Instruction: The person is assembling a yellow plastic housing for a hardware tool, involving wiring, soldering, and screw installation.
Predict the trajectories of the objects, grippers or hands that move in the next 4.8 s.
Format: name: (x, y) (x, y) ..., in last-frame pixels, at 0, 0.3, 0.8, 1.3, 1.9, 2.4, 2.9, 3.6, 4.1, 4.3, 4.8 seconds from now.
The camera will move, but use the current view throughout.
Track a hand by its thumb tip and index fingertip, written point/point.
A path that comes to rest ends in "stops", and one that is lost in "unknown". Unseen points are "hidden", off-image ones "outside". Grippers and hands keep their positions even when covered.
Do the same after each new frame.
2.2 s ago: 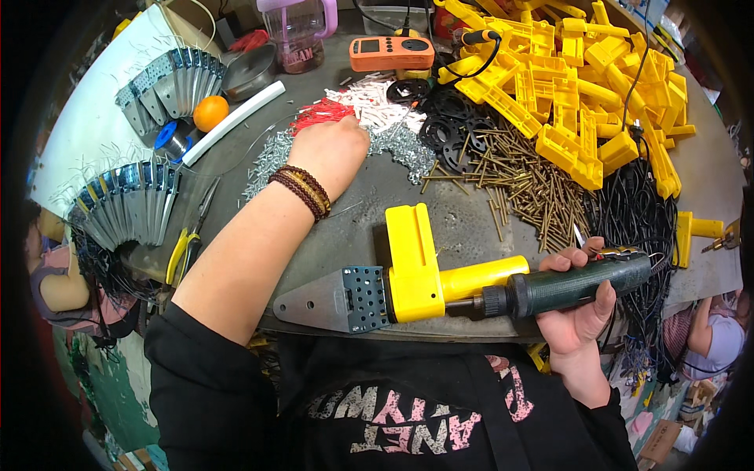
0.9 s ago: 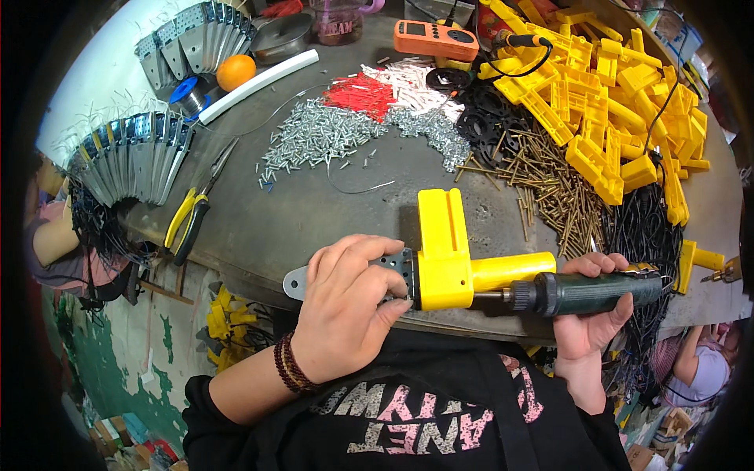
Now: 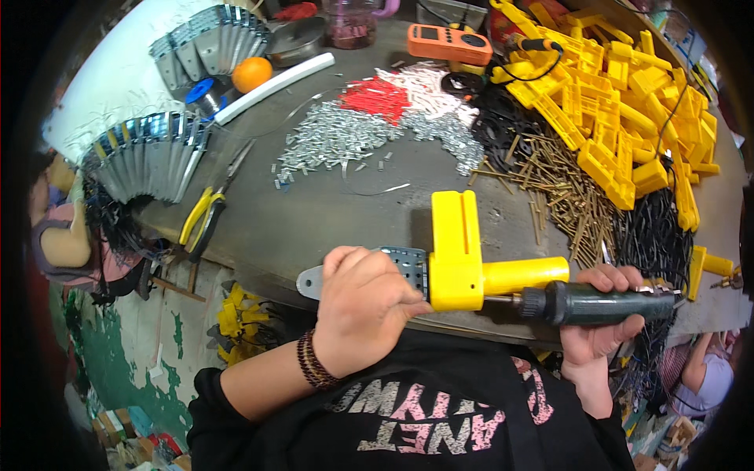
yellow housing with metal heating plate: (448, 280) (447, 282) (443, 282) (442, 285) (442, 285) (446, 286) (446, 288) (456, 267) (449, 224) stops
dark green electric screwdriver: (591, 304) (614, 340) (612, 263) (599, 255) (597, 256) (599, 257) (598, 258) (622, 271) (649, 244) (658, 234) (658, 234)
curled white sheet of green stickers: (275, 85) (275, 85) (275, 85) (275, 85) (275, 85) (275, 85) (275, 85) (275, 85) (273, 87) (308, 66) (419, 270)
left hand: (417, 303)/(407, 301) (415, 310)/(406, 297) (433, 261)/(421, 241) (414, 149)/(409, 144) (400, 246)/(399, 241) (409, 271)/(402, 263) (407, 272)/(411, 261) (408, 285)/(414, 281) (243, 110)/(242, 102) (268, 100)/(264, 90) (441, 234)/(447, 209)
right hand: (638, 336)/(637, 290) (652, 391)/(671, 339) (666, 270)/(653, 215) (647, 267)/(636, 204) (646, 271)/(636, 208) (645, 260)/(636, 219) (646, 262)/(638, 219) (683, 273)/(665, 228) (634, 222)/(661, 193) (584, 252)/(598, 224) (490, 259)/(492, 243)

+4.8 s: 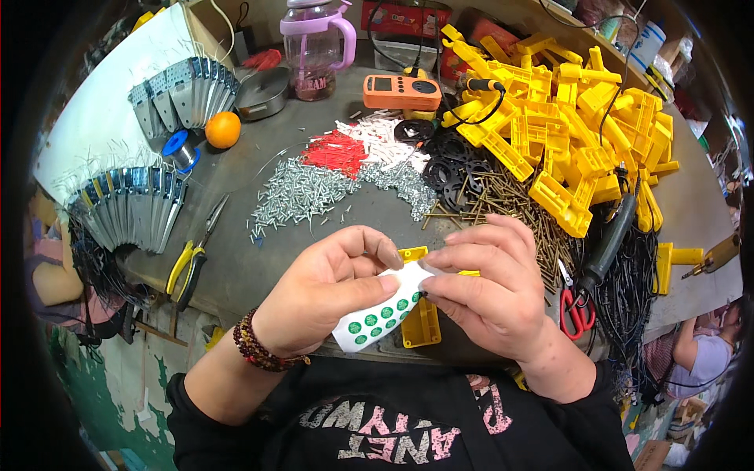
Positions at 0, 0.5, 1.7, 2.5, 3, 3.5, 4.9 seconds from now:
yellow housing with metal heating plate: (412, 254) (405, 272) (380, 281) stops
curled white sheet of green stickers: (381, 310) (314, 139) stops
black power cord with plug: hidden hidden (669, 198) (697, 232) (683, 217) (547, 250) (552, 261)
left hand: (391, 281)/(396, 258) (353, 283)/(353, 235) (368, 348)/(377, 303) (389, 368)/(399, 338) (426, 386)/(439, 340) (456, 350)/(453, 342) (418, 164)/(410, 159)
right hand: (439, 295)/(436, 283) (432, 351)/(425, 346) (689, 196)/(690, 192) (720, 216)/(715, 209) (695, 167)/(687, 135) (560, 248)/(591, 207) (452, 342)/(437, 330)

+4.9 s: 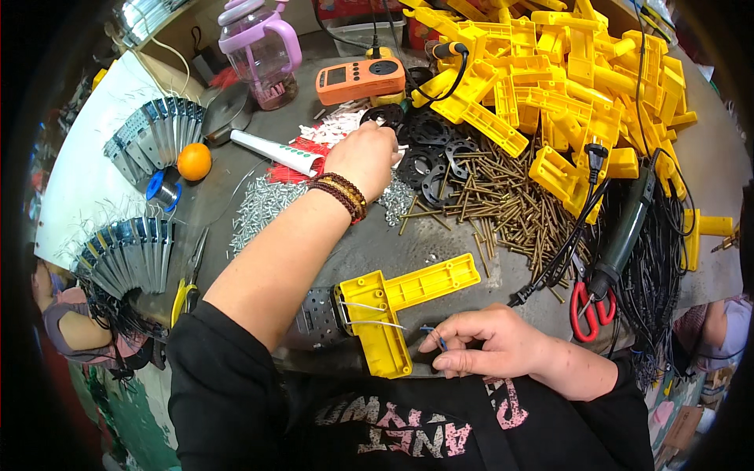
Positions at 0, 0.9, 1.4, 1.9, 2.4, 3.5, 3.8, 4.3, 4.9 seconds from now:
black power cord with plug: (558, 259) (560, 264) (557, 265) (545, 289) (538, 290) (537, 294) (539, 290) stops
small white wire sleeve: hidden hidden hidden (388, 361) (397, 373) (408, 386) (411, 388) (427, 402) (444, 398)
left hand: (395, 155)/(386, 150) (390, 153)/(382, 149) (352, 149)/(352, 142) (371, 365)/(377, 346) (392, 379)/(395, 364) (401, 395)/(397, 378) (400, 398)/(401, 386) (418, 411)/(415, 400) (431, 406)/(431, 394)
right hand: (440, 365)/(425, 350) (434, 367)/(425, 356) (434, 364)/(418, 352) (422, 375)/(408, 358) (416, 386)/(418, 378) (425, 393)/(429, 388) (430, 402)/(427, 391) (439, 408)/(434, 392) (450, 406)/(423, 367)

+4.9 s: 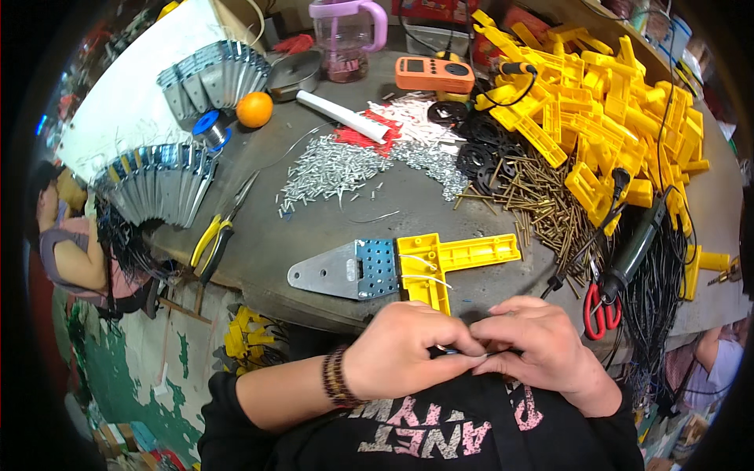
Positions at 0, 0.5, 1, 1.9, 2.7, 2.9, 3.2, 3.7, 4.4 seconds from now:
yellow housing with metal heating plate: (411, 264) (411, 264) (411, 264) (411, 264) (411, 264) (411, 264) (423, 281) (428, 276) (428, 277)
black power cord with plug: (574, 258) (567, 249) (572, 251) (573, 250) (578, 233) (583, 234) (582, 248) (564, 245) (559, 242)
small red indicator light: hidden hidden hidden hidden (491, 225) (528, 210) (453, 243) hidden hidden
left hand: (468, 363)/(472, 350) (450, 348)/(430, 343) (334, 160)/(327, 156) (314, 145)/(321, 136) (466, 277)/(462, 262) (423, 282)/(424, 264) (422, 315)/(428, 303) (432, 307)/(429, 310) (438, 302)/(436, 297)
right hand: (483, 368)/(473, 317) (477, 340)/(480, 330) (482, 323)/(482, 331) (480, 317)/(478, 329) (498, 289)/(495, 279) (524, 280)/(520, 276) (476, 299)/(479, 293) (474, 313)/(480, 300) (458, 322)/(475, 306)

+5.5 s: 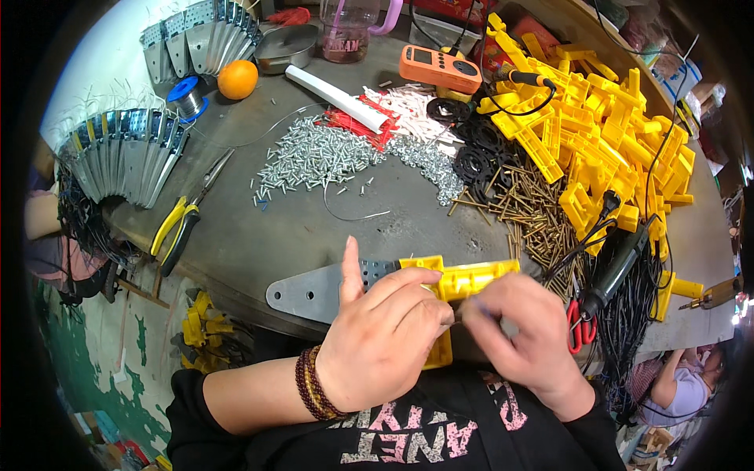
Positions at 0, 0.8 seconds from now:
yellow housing with metal heating plate: (421, 273) (425, 289)

